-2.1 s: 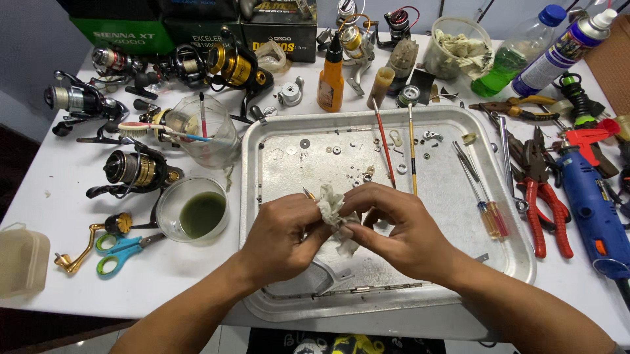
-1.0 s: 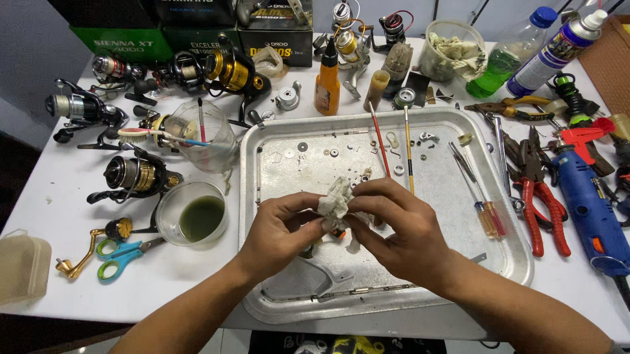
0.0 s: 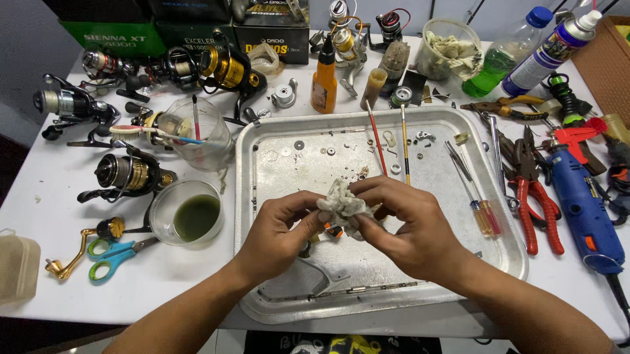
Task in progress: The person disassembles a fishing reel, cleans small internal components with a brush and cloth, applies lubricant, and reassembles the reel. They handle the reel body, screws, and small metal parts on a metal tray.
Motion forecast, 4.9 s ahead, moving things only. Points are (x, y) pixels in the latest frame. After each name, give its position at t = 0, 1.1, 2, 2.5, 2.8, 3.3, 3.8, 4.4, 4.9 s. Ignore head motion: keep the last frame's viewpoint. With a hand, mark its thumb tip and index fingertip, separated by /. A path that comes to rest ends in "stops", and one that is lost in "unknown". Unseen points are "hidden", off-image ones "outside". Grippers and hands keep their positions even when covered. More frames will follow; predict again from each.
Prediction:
crumpled white cloth: (342, 206) (329, 202) (446, 174) (461, 173) stops
silver reel body with shaft: (307, 250) (307, 250) (307, 243) (315, 228) (306, 211) (319, 205) (324, 202) (326, 206) (329, 206)
small metal bearing: hidden hidden hidden hidden (462, 156) (441, 164) (354, 209) (338, 210) (337, 209)
left hand: (330, 213)/(337, 207) (328, 214)/(333, 207) (322, 256)/(309, 224) (329, 233)/(316, 220) (324, 211)/(304, 198) (310, 187)/(320, 183) (328, 221)/(329, 177) (336, 224)/(332, 179) (336, 218)/(335, 181)
right hand: (358, 213)/(352, 210) (334, 223)/(330, 216) (451, 181)/(460, 178) (478, 159)/(476, 156) (466, 160)/(468, 157) (447, 168)/(446, 162) (360, 210)/(361, 206) (340, 210)/(338, 206) (342, 209)/(338, 205)

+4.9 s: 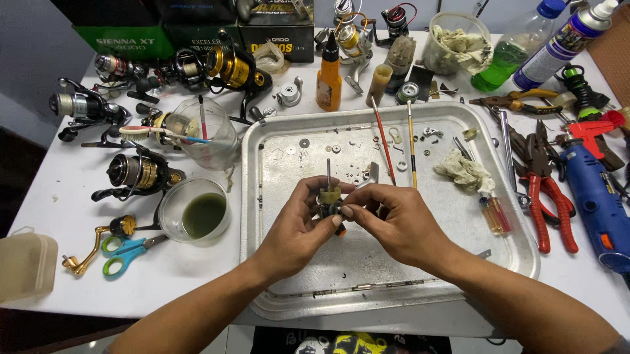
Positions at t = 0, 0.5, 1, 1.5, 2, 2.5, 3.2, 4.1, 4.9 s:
silver reel body with shaft: (331, 206) (332, 207) (331, 207) (327, 203) (317, 197) (319, 201) (322, 204) (325, 213) (323, 222)
reel side cover: hidden hidden hidden hidden (381, 210) (382, 213) (389, 220) (346, 215) (349, 227)
left hand: (339, 218)/(338, 181) (342, 220)/(340, 183) (337, 221)/(337, 185) (331, 214)/(333, 180) (306, 202)/(305, 174) (307, 203)/(316, 167) (312, 207)/(321, 169) (329, 208)/(344, 189) (327, 228)/(329, 211)
right hand: (344, 209)/(341, 205) (348, 207)/(344, 206) (348, 209)/(345, 204) (356, 204)/(354, 196) (389, 228)/(380, 200) (387, 236)/(386, 211) (399, 238)/(384, 205) (337, 235)/(349, 194) (341, 259)/(340, 207)

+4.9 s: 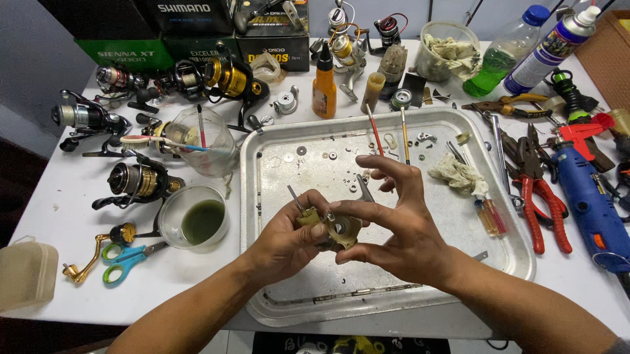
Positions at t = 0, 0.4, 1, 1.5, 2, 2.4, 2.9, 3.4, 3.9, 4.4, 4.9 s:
silver reel body with shaft: (319, 224) (316, 223) (303, 200) (303, 200) (310, 204) (316, 210) (320, 213) (319, 217) (319, 218) (319, 218) (314, 207)
reel side cover: (344, 228) (337, 228) (320, 198) (320, 199) (326, 205) (332, 216) (336, 223) (332, 230) (337, 230) (333, 230) (330, 215)
red-handled paintbrush: (377, 141) (377, 141) (377, 145) (368, 129) (466, 202) (426, 230) (431, 209) (439, 221) (434, 220) (437, 253) (481, 199)
left hand: (323, 230)/(326, 214) (318, 230)/(319, 217) (306, 200)/(314, 177) (305, 198)/(315, 177) (311, 211)/(325, 186) (318, 220)/(330, 193) (325, 230)/(334, 199) (312, 228)/(333, 202) (323, 238)/(336, 205) (315, 230)/(336, 206) (315, 222)/(325, 192)
right hand: (337, 261)/(335, 210) (337, 262)/(329, 208) (376, 148)/(382, 130) (377, 148)/(377, 130) (430, 212)/(405, 211) (389, 230)/(370, 223) (390, 215)/(380, 212) (405, 224)/(387, 228) (397, 224)/(384, 222) (399, 255)/(381, 243) (444, 197)/(423, 189)

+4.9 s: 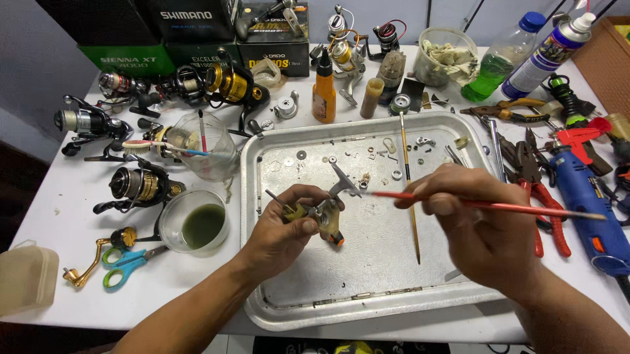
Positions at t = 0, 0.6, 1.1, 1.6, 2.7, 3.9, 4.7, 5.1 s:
silver reel body with shaft: (313, 211) (285, 189) (285, 188) (289, 191) (301, 211) (302, 202) (301, 208) (292, 201)
reel side cover: (329, 219) (294, 189) (293, 187) (299, 189) (329, 187) (323, 194) (325, 205) (330, 215)
red-handled paintbrush: (472, 204) (383, 154) (357, 148) stops
left hand: (314, 226)/(324, 197) (286, 193)/(294, 165) (287, 191)/(294, 165) (291, 192)/(301, 168) (295, 190)/(317, 181) (312, 192)/(318, 178) (303, 188)/(313, 181) (291, 181)/(300, 175)
right hand: (439, 201)/(419, 193) (392, 159)/(376, 142) (366, 148)/(364, 141) (367, 154)/(362, 143) (326, 208)/(338, 167) (337, 187)/(315, 186) (338, 195)/(318, 191) (347, 229)/(325, 195)

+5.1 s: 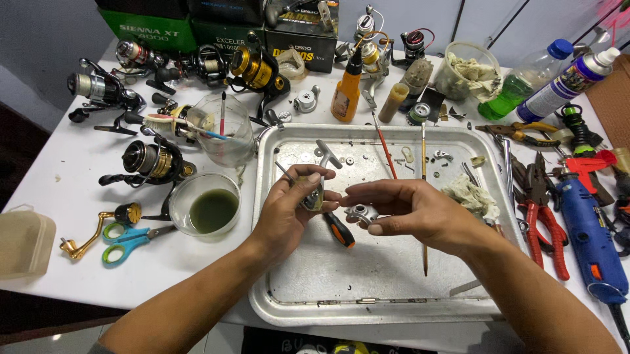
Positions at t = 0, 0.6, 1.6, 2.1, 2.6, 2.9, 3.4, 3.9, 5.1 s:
silver reel body with shaft: (312, 195) (303, 190) (298, 184) (312, 190) stops
reel side cover: (361, 213) (369, 247) (372, 236) stops
orange oil bottle with black nozzle: (346, 93) (346, 93) (382, 96) (379, 174) (376, 179) stops
left hand: (315, 175)/(322, 170) (294, 166)/(307, 162) (304, 194)/(299, 154) (322, 198)/(314, 160) (326, 200)/(318, 165) (327, 201)/(320, 166) (332, 203)/(322, 165) stops
right hand: (369, 230)/(348, 192) (367, 239)/(371, 235) (375, 108)/(393, 89) (399, 192)/(385, 156) (398, 191)/(378, 161) (400, 189)/(378, 161) stops

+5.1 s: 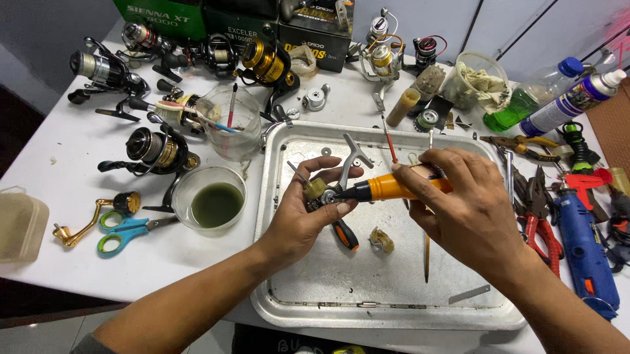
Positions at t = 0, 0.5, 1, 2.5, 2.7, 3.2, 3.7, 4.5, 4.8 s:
silver reel body with shaft: (328, 196) (314, 186) (309, 182) (341, 204) (339, 203) (340, 204) (340, 199) (359, 216) (363, 218)
reel side cover: (381, 241) (381, 241) (381, 241) (373, 216) (373, 216) (369, 218) (373, 213) (365, 218) (367, 220)
orange oil bottle with black nozzle: (398, 187) (425, 102) (356, 96) stops
left hand: (347, 206)/(337, 166) (309, 176)/(312, 148) (292, 165)/(310, 148) (362, 221)/(348, 168) (363, 220)/(348, 166) (365, 220)/(350, 163) (350, 212)/(343, 164) (363, 238)/(364, 166) (372, 235)/(369, 168)
right hand: (418, 195)/(398, 167) (416, 114)/(429, 91) (350, 102)/(360, 87) (358, 231)/(375, 196) (358, 237)/(372, 198) (380, 210)/(369, 206) (380, 229)/(370, 193) (359, 235)/(371, 204) (357, 239)/(374, 210)

